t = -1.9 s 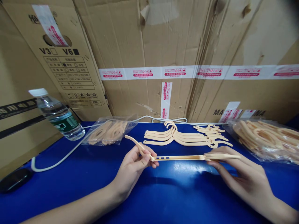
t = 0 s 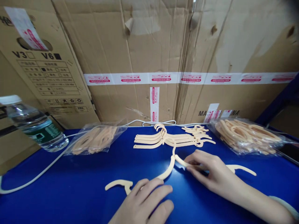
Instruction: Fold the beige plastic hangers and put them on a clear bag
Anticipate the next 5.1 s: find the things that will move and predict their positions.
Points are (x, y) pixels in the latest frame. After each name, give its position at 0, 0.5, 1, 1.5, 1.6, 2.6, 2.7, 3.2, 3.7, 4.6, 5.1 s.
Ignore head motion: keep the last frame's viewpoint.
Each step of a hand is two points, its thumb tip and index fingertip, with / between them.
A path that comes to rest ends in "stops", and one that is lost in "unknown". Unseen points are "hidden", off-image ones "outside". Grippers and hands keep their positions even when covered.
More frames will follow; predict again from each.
small beige hanger end piece: hidden hidden hidden hidden hidden hidden hidden hidden hidden (166, 152) (142, 171)
left hand: (165, 212)/(172, 209) (165, 215)/(164, 185) (157, 196)/(162, 175) (148, 183)/(162, 186) (150, 189)/(165, 196) (147, 187)/(151, 205) (146, 186)/(150, 205) (147, 189)/(157, 203) (156, 196)/(166, 203) (159, 190)/(161, 188) (159, 172)/(154, 179)
right hand: (189, 166)/(186, 168) (194, 167)/(189, 168) (190, 160)/(187, 162) (190, 163)/(185, 162) (189, 169)/(183, 169) (187, 184)/(177, 183) (187, 183)/(177, 183) (218, 130)/(211, 130) (211, 134)/(207, 136) (189, 177)/(177, 164) (194, 158)/(182, 148)

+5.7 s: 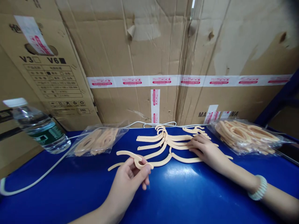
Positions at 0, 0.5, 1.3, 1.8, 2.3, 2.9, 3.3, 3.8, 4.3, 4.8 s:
beige plastic folding hanger: (166, 142) (180, 134) (184, 141) (181, 149) (172, 144) (189, 117) (168, 159) (171, 161) stops
small beige hanger end piece: (135, 159) (125, 146) (128, 147) (128, 149) (121, 148) (126, 118) (114, 186) (121, 171) (121, 166) (120, 166)
left hand: (152, 162)/(147, 165) (139, 146)/(137, 149) (136, 149)/(135, 153) (140, 151)/(135, 158) (139, 152)/(131, 153) (158, 191)/(163, 197) (162, 206)/(167, 191) (161, 210)/(166, 183) (154, 188)/(164, 168) (154, 187)/(164, 169)
right hand: (190, 146)/(187, 147) (199, 145)/(199, 143) (202, 148)/(199, 145) (205, 150)/(200, 149) (204, 155)/(196, 153) (208, 144)/(203, 140) (200, 167)/(199, 171) (203, 166)/(203, 168) (202, 166)/(197, 160) (201, 163)/(199, 163)

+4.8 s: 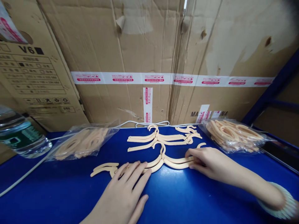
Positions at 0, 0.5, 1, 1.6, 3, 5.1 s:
left hand: (143, 192)/(154, 172) (147, 200)/(153, 171) (157, 217)/(166, 204) (156, 214)/(161, 202) outside unknown
right hand: (192, 163)/(190, 163) (192, 163)/(190, 163) (189, 193)/(179, 189) (189, 201)/(177, 196) (185, 202)/(178, 194) (194, 141)/(191, 140)

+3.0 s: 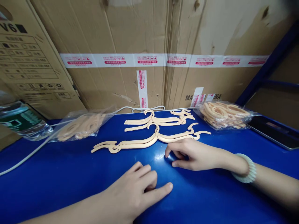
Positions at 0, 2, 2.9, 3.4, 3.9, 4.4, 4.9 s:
beige plastic folding hanger: (151, 122) (151, 122) (151, 122) (151, 122) (151, 122) (151, 120) (161, 122)
small beige hanger end piece: hidden hidden (184, 110) (155, 132) (131, 147) (117, 136) (101, 143)
right hand: (174, 165)/(169, 160) (185, 119)/(183, 119) (187, 109)/(187, 111) (165, 136)/(168, 131) (160, 130)/(159, 129) (169, 122)/(170, 123) (183, 131)/(181, 126)

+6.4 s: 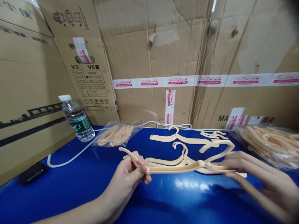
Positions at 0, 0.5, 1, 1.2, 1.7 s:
beige plastic folding hanger: (201, 164) (201, 143) (186, 159) (186, 170) (187, 164)
small beige hanger end piece: (135, 159) (131, 157) (133, 179) (136, 162) (138, 158)
left hand: (152, 162)/(144, 169) (151, 160)/(145, 162) (168, 223)/(182, 208) (165, 222)/(175, 198) (165, 213)/(173, 188)
right hand: (232, 175)/(223, 169) (235, 174)/(225, 162) (222, 179)/(220, 180) (223, 179)/(224, 185) (223, 174)/(219, 175)

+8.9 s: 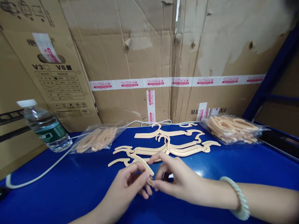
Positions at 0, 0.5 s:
small beige hanger end piece: (144, 165) (135, 161)
left hand: (155, 174)/(152, 179) (142, 158)/(138, 166)
right hand: (153, 185)/(149, 166) (176, 133)/(175, 134)

